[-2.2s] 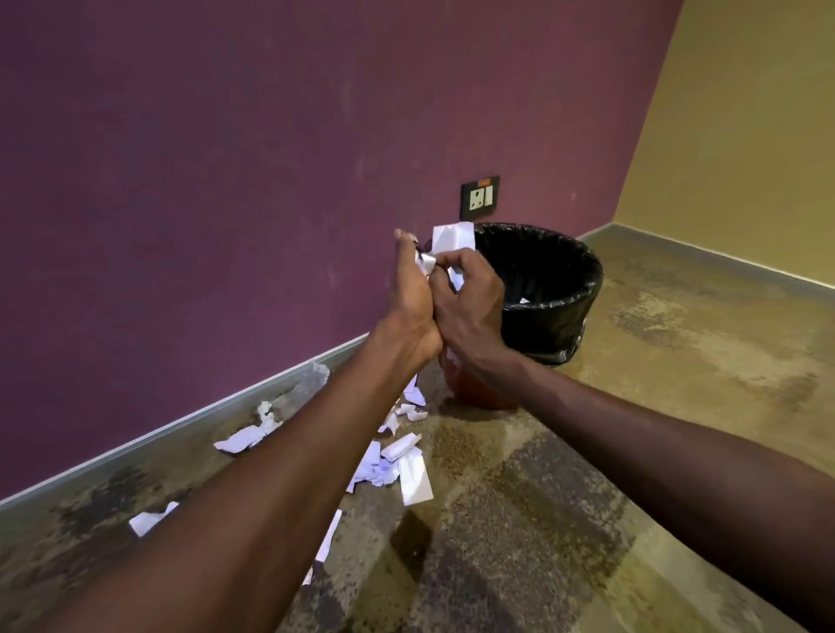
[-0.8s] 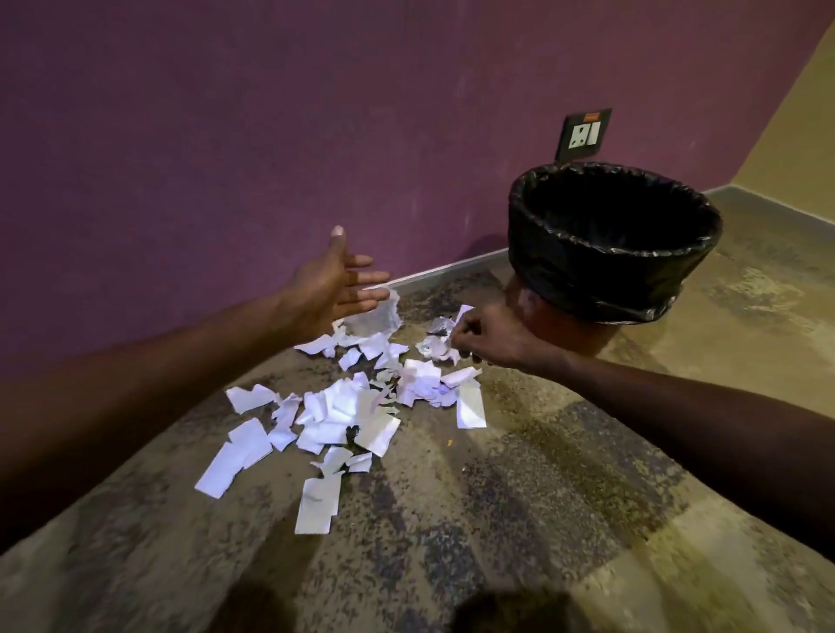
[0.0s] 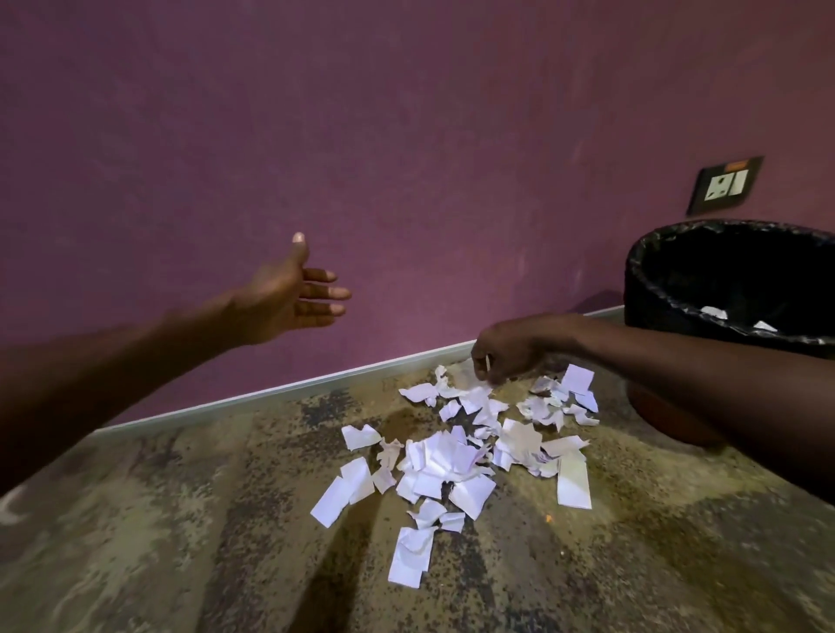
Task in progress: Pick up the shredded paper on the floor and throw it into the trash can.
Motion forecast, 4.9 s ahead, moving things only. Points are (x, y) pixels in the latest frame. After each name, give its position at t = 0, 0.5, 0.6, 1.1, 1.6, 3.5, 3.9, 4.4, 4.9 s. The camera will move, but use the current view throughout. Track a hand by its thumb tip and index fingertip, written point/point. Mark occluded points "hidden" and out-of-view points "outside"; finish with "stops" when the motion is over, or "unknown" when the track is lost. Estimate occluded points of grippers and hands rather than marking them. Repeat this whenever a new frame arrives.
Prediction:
handful of white paper scraps: (343, 491) (343, 491) (343, 491) (357, 470) (354, 454) (504, 307) (683, 193) (721, 311) hidden
left hand: (305, 234)/(338, 280) (365, 370)/(348, 383) (366, 416)/(343, 414) (373, 476)/(354, 455) (360, 438)/(356, 448) (487, 315)/(503, 298) (658, 184)/(695, 206) (622, 188)/(640, 226) (445, 353)/(431, 371)
right hand: (489, 380)/(484, 376) (493, 384)/(487, 381) (508, 396)/(500, 391) (522, 404)/(525, 399) (527, 435)/(528, 428) (486, 301)/(480, 319) (683, 189)/(664, 204) (739, 198)/(723, 218) (508, 345)/(518, 350)

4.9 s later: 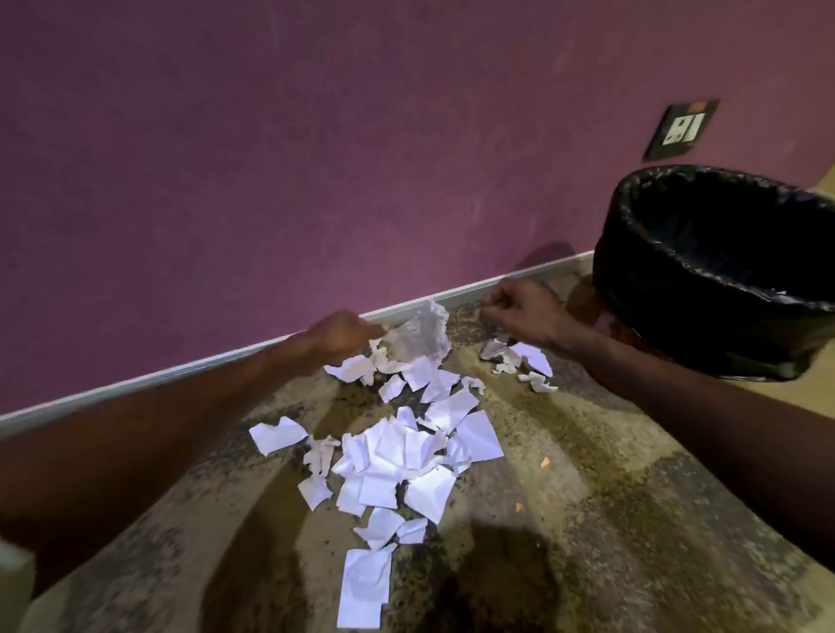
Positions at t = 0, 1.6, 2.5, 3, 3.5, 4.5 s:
large bunch of shredded white paper: (395, 453) (436, 351) (765, 220) (716, 268) stops
left hand: (395, 325)/(373, 347) (413, 363)/(419, 335) (747, 154)/(698, 180) (637, 157)/(593, 184) (360, 362)/(329, 355) (329, 505)/(339, 476)
right hand: (477, 313)/(487, 317) (497, 359)/(494, 351) (808, 222)/(785, 209) (750, 194)/(731, 190) (460, 394)/(466, 395) (365, 603)/(361, 561)

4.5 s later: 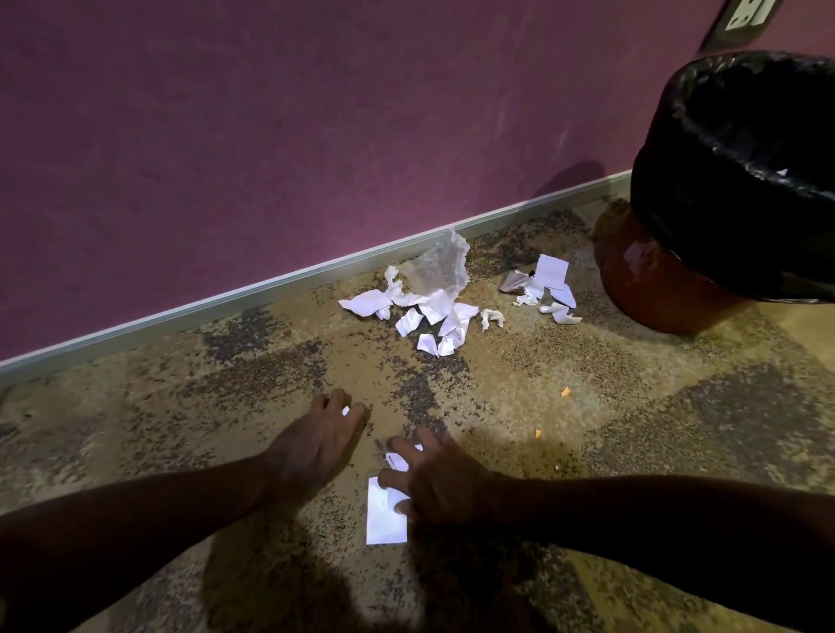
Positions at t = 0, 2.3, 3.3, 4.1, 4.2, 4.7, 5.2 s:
long white paper scrap: (386, 512) (429, 441) outside hidden hidden hidden hidden
small bunch of white paper scraps: (402, 459) hidden outside hidden hidden hidden hidden
translucent wrapper with paper scraps: (433, 274) (433, 274) (433, 274) (433, 274) (433, 274) (433, 274) (441, 290)
left hand: (352, 432)/(361, 405) (415, 412)/(415, 412) outside/(799, 60) (438, 273)/(407, 248) (442, 298)/(396, 265) (444, 304)/(416, 269) (419, 297)/(419, 300)
right hand: (391, 517)/(386, 481) (488, 531)/(488, 530) outside (605, 205)/(593, 205) (573, 250)/(569, 229) (506, 277)/(532, 251) (533, 313)/(537, 313)

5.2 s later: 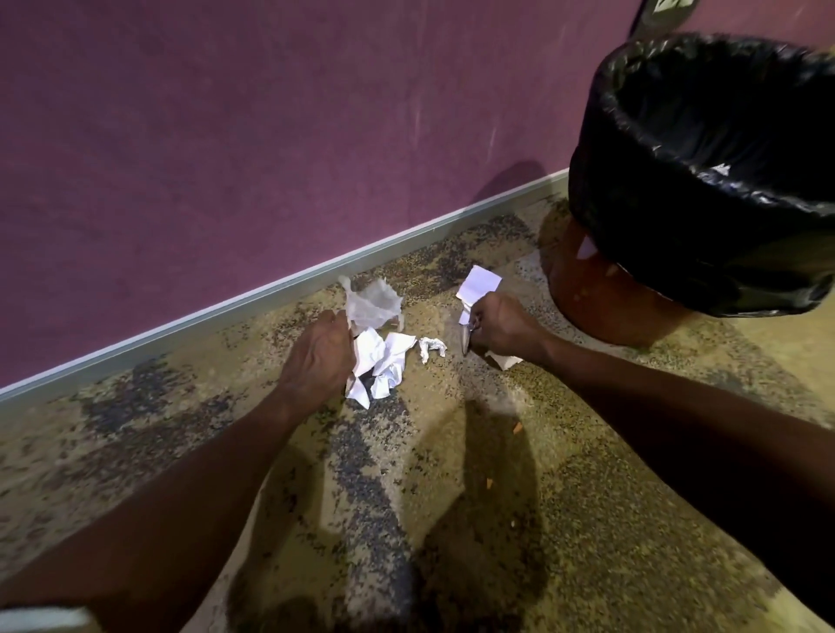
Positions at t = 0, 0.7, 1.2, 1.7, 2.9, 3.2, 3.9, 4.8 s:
translucent wrapper with paper scraps: (372, 320) (429, 132) outside (722, 161) stops
square white paper scrap: (478, 285) (481, 288) (481, 288) (481, 288) (481, 288) (481, 288) (463, 294) hidden
folded white paper scraps: (382, 373) (382, 373) (382, 373) (382, 373) (399, 358) (389, 355) (381, 351) (381, 351)
left hand: (344, 333)/(344, 336) (407, 140)/(408, 169) (724, 22)/(694, 36) (780, 41)/(776, 88) (413, 371)/(382, 336) (381, 358)/(371, 350) (380, 344)/(368, 358) (379, 344)/(368, 358)
right hand: (476, 338)/(482, 338) (484, 199)/(515, 206) (743, 39)/(737, 41) (786, 111)/(762, 116) (495, 325)/(487, 297) (487, 348)/(489, 347) (459, 295)/(468, 292) (422, 357)/(425, 351)

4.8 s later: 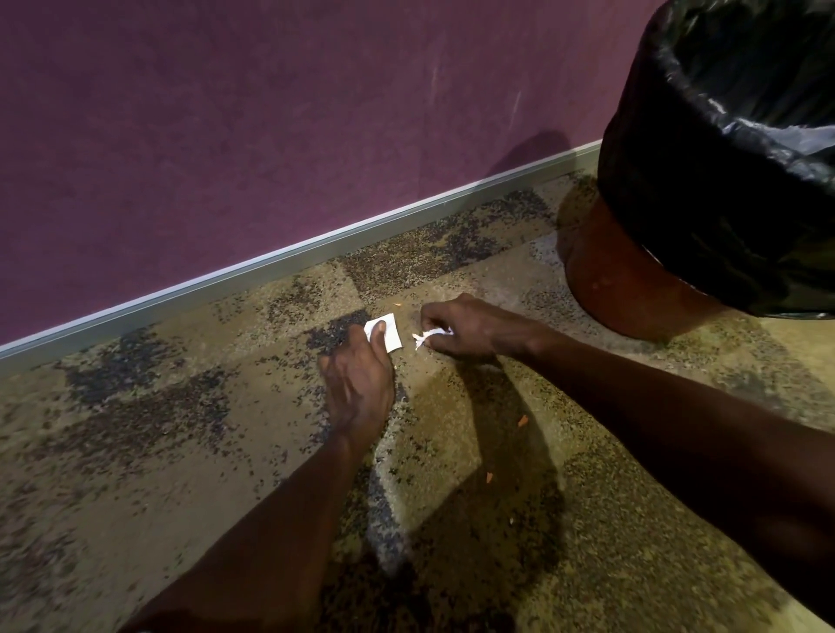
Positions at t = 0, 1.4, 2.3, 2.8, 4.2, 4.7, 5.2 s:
left hand: (380, 326)/(369, 339) outside (459, 434)/(465, 428) (493, 480)/(486, 444) (371, 404)/(369, 390) (366, 372)/(377, 373) (365, 377)/(371, 368)
right hand: (426, 341)/(429, 335) outside (538, 387)/(535, 392) (529, 428)/(548, 448) (505, 515)/(526, 529) (458, 367)/(450, 376) (405, 304)/(410, 312)

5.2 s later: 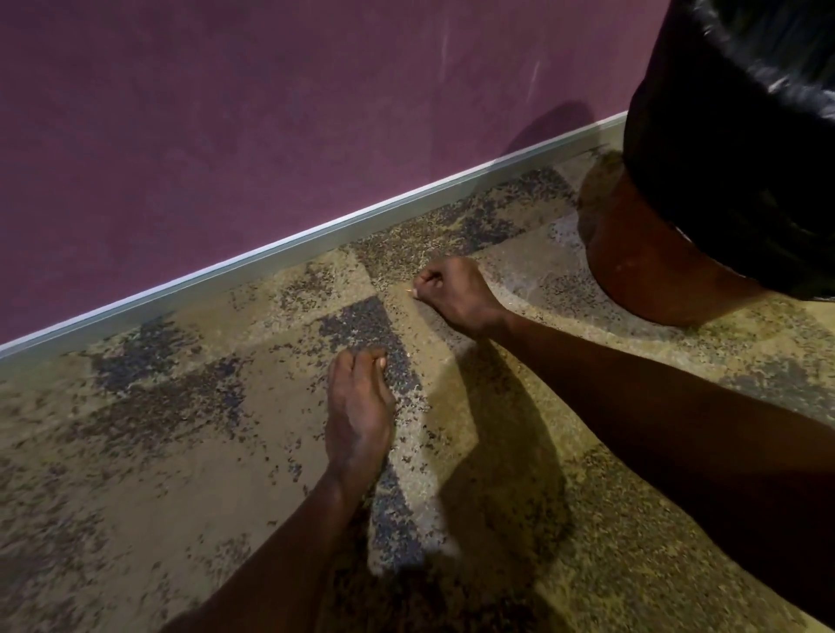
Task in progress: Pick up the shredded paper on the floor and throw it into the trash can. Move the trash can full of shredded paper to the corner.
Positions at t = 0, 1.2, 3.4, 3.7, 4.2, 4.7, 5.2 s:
red trash can with black liner: (724, 170) (724, 170) (807, 148) (803, 127) (769, 140) (763, 143) outside
left hand: (377, 365)/(383, 356) (484, 266)/(475, 259) outside/(677, 41) outside/(693, 32) outside/(675, 4) outside outside
right hand: (418, 291)/(423, 299) (500, 305)/(509, 317) outside outside outside outside unknown

